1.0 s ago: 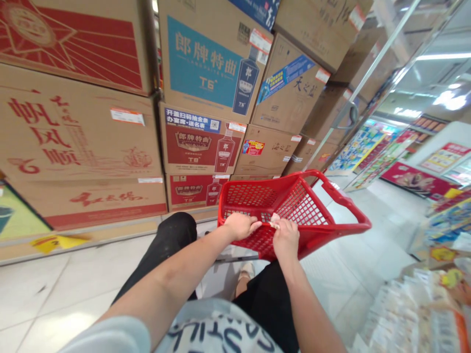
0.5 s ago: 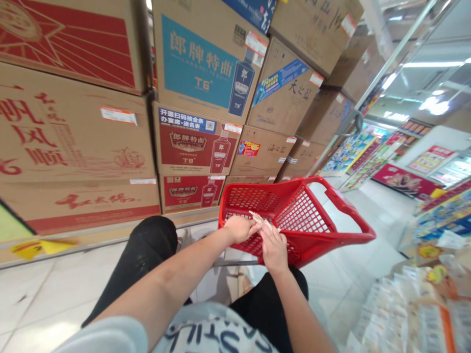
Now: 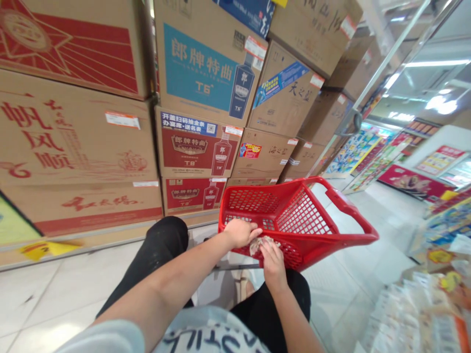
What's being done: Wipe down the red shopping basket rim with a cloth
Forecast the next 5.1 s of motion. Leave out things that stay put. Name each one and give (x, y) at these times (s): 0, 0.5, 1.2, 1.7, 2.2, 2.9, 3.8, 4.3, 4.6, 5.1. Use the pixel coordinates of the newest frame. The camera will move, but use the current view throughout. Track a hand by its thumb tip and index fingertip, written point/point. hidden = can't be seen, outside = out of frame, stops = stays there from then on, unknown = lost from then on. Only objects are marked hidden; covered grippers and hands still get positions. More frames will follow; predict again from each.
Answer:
small whitish cloth: (260, 244) (255, 250) (263, 236) (270, 218) (270, 223) (265, 230) (258, 240) (259, 236) (258, 235) (264, 226)
right hand: (266, 255)/(259, 245) (263, 255)/(254, 249) (272, 246)/(264, 237) (275, 239)/(268, 226) (272, 239)/(266, 225) (269, 242)/(261, 235) (267, 244)/(258, 246) (268, 244)/(258, 245) (268, 242)/(259, 240) (268, 240)/(260, 229)

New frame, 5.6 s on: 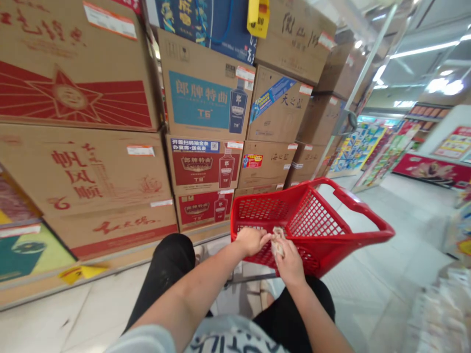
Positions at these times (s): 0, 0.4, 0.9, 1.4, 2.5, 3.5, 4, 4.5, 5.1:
red shopping basket cart: (302, 227) (301, 226) (301, 223) (300, 224) (301, 225) (292, 225) (283, 224) (283, 223) (290, 226)
small whitish cloth: (277, 241) (272, 248) (273, 248) (270, 252) (276, 239) (271, 224) (267, 224) (301, 216) (297, 217)
left hand: (272, 235)/(264, 238) (271, 235)/(263, 239) (272, 235)/(264, 239) (271, 234)/(264, 239) (271, 238)/(265, 241) (263, 229)/(258, 232) (262, 221)/(263, 220) (270, 230)/(265, 231) (268, 223)/(270, 211)
right hand: (282, 249)/(277, 237) (278, 251)/(272, 243) (280, 253)/(273, 243) (281, 252)/(272, 245) (277, 235)/(282, 237) (275, 230)/(269, 226) (266, 226)/(266, 228) (301, 216)/(308, 223) (299, 219)/(304, 223)

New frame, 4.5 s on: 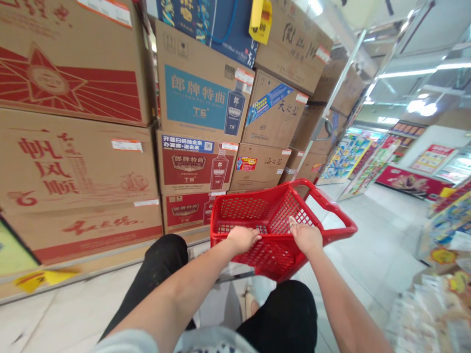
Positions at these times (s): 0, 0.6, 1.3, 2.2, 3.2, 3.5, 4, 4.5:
red shopping basket cart: (274, 229) (281, 234) (282, 228) (272, 241) (285, 237) (294, 241) (296, 249) (292, 248)
small whitish cloth: (292, 224) (289, 224) (284, 219) (283, 234) (275, 223) (277, 228) (282, 223) (279, 222)
left hand: (261, 237)/(255, 238) (259, 230)/(262, 218) (255, 232)/(263, 218) (251, 226)/(254, 215) (289, 254)/(286, 257) (289, 248)/(280, 242) (271, 230)/(266, 233) (265, 222)/(260, 226)
right hand: (292, 224)/(299, 230) (290, 227)/(295, 231) (285, 222)/(289, 226) (296, 246)/(282, 239) (286, 234)/(272, 223) (285, 224)/(274, 224) (293, 230)/(278, 219) (288, 223)/(276, 222)

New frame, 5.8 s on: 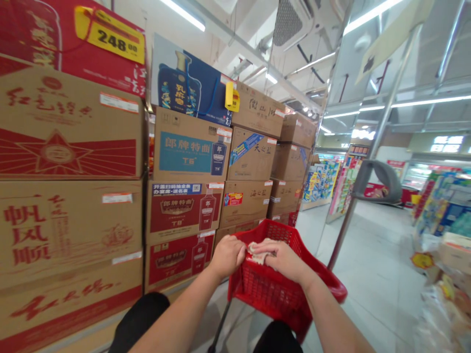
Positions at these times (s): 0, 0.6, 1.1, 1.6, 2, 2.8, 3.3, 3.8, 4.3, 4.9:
left hand: (245, 247)/(242, 254) (245, 247)/(242, 254) (246, 248)/(244, 254) (249, 248)/(249, 252) (247, 248)/(245, 252) (246, 248)/(245, 254) (248, 250)/(250, 245) (246, 251)/(249, 248) stops
right hand: (259, 257)/(251, 254) (261, 259)/(249, 251) (268, 260)/(254, 249) (258, 245)/(257, 251) (255, 248)/(253, 250) (255, 248)/(251, 250) (259, 252)/(251, 256) (257, 256)/(249, 255) (258, 261)/(251, 259) (261, 261)/(253, 258)

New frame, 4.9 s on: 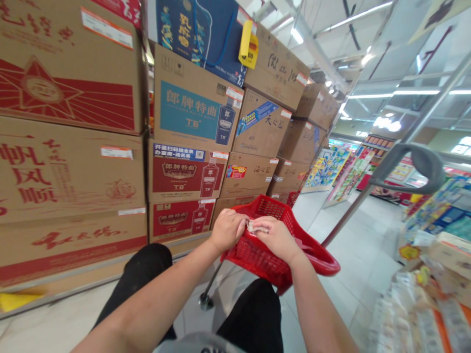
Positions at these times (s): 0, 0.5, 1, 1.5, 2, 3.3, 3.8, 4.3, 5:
small whitish cloth: (255, 227) (255, 231) (258, 234) (270, 231) (272, 227) (264, 219) (269, 226) (267, 220) (269, 224)
left hand: (245, 222)/(248, 221) (245, 223)/(247, 223) (246, 223)/(247, 224) (247, 223)/(246, 227) (256, 217)/(253, 214) (259, 222)/(259, 217) (258, 222)/(258, 216) (259, 222)/(259, 217) (262, 225)/(262, 219)
right hand: (258, 232)/(251, 229) (258, 236)/(251, 232) (261, 238)/(251, 234) (277, 238)/(266, 229) (276, 233)/(266, 224) (265, 226)/(260, 218) (268, 223)/(264, 222) (267, 218)/(267, 224) (270, 223)/(268, 225)

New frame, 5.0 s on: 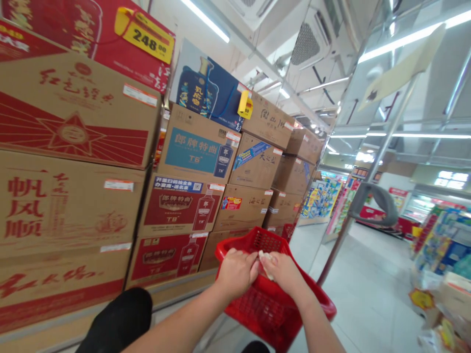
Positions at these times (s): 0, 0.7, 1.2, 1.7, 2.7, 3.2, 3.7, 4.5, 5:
small whitish cloth: (264, 262) (265, 261) (264, 265) (269, 261) (267, 262) (266, 267) (266, 270) (270, 273) (265, 274)

